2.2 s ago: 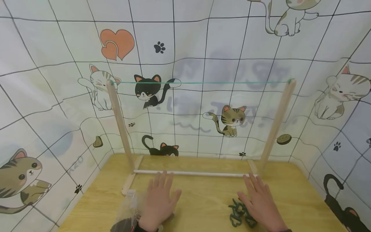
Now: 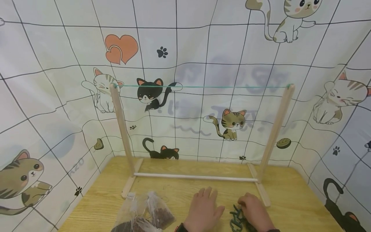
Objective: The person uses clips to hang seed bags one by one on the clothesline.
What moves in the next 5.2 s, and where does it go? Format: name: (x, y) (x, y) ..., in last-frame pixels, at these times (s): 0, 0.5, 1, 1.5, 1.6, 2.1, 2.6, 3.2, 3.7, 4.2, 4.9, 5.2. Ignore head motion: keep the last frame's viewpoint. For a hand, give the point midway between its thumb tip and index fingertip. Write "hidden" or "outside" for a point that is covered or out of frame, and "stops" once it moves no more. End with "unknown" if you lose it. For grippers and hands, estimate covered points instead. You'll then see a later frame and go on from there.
dark green plastic clip: hidden (231, 192) (217, 190) (215, 190) (215, 190) (220, 190) (221, 190) (225, 188) (230, 187) (248, 160) (276, 86) (276, 83)
mesh bag of reddish-brown seeds: (160, 211) (160, 211) (160, 211) (160, 211) (160, 211) (160, 211) (160, 211) (165, 214) (169, 208) (203, 179) (240, 126) (249, 118)
left hand: (222, 199) (219, 193) (221, 194) (219, 193) (220, 192) (210, 188) (165, 184) (155, 203) (164, 195) (201, 166) (244, 112) (253, 102)
right hand: (243, 204) (237, 188) (226, 188) (225, 185) (224, 185) (224, 187) (226, 186) (230, 185) (236, 183) (255, 158) (285, 84) (287, 78)

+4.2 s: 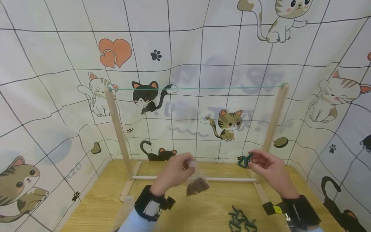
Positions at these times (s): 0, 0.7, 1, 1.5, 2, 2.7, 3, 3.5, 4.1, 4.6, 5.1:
dark green plastic clip: (245, 160) (270, 86) (269, 83) (264, 91) (263, 97) stops
mesh bag of reddish-brown seeds: (197, 181) (234, 127) (244, 118) (255, 111) (256, 114) (259, 117) stops
left hand: (198, 168) (239, 113) (248, 102) (258, 94) (255, 98) (207, 128) (178, 146) (160, 174) (166, 182) (198, 196) (219, 215)
right hand: (252, 159) (278, 84) (280, 78) (270, 84) (267, 88) (270, 95) (275, 117) (257, 162) (243, 185) (240, 196) (236, 207)

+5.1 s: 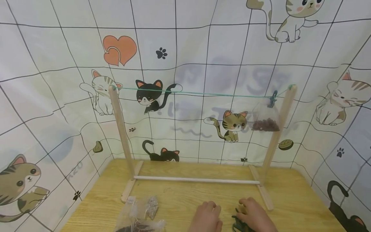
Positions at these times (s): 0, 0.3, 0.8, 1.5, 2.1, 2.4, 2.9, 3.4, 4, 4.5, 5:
dark green plastic clip: hidden hidden (240, 211) (225, 199) (214, 201) (215, 204) (218, 202) (220, 202) (223, 201) (232, 189) (245, 154)
mesh bag of pale seeds: (149, 207) (149, 207) (149, 207) (149, 207) (149, 207) (149, 207) (150, 207) (151, 206) (157, 202) (175, 187) (201, 157)
left hand: (223, 217) (224, 222) (222, 220) (216, 200) (216, 200) (215, 203) (159, 197) (146, 206) (156, 186) (177, 172) (207, 143)
right hand: (239, 210) (238, 214) (239, 215) (230, 195) (220, 196) (218, 201) (222, 200) (224, 198) (228, 199) (237, 188) (250, 153)

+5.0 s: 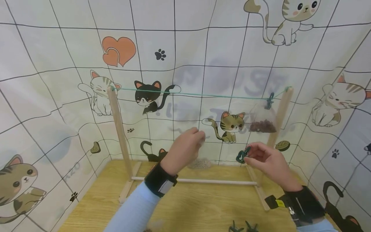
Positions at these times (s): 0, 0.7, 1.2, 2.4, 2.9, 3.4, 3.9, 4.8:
dark green plastic clip: (243, 155) (253, 102) (244, 98) (239, 108) (241, 111) stops
mesh bag of pale seeds: (199, 158) (231, 129) (233, 121) (235, 124) (235, 130) stops
left hand: (205, 143) (233, 110) (237, 103) (228, 102) (200, 116) (177, 141) (164, 172) (182, 188)
right hand: (248, 154) (259, 102) (251, 95) (242, 99) (245, 108) (259, 130) (255, 174) (246, 192)

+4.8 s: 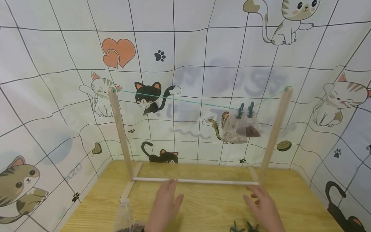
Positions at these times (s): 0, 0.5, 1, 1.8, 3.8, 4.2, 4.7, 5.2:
dark green plastic clip: hidden hidden hidden (220, 202) (217, 202) (220, 201) (223, 193) (230, 151)
mesh bag of dark brown seeds: hidden (145, 227) (145, 227) (145, 227) hidden (154, 220) (178, 201) (194, 170)
left hand: (182, 188) (210, 209) (214, 215) (210, 207) unknown
right hand: (246, 192) (237, 217) (235, 229) (226, 203) (220, 200) (223, 198) (227, 191) (234, 151)

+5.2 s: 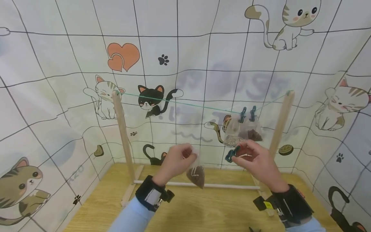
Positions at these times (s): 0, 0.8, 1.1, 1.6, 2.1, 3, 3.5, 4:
dark green plastic clip: (232, 154) (223, 106) (219, 108) (215, 113) (215, 114) (216, 118) stops
mesh bag of dark brown seeds: (197, 173) (209, 135) (209, 132) (210, 132) (213, 133) (215, 137) stops
left hand: (197, 158) (211, 119) (211, 116) (211, 114) (214, 115) (199, 129) (180, 141) (169, 167)
right hand: (236, 154) (229, 106) (224, 106) (221, 108) (221, 109) (220, 116) (242, 134) (251, 170)

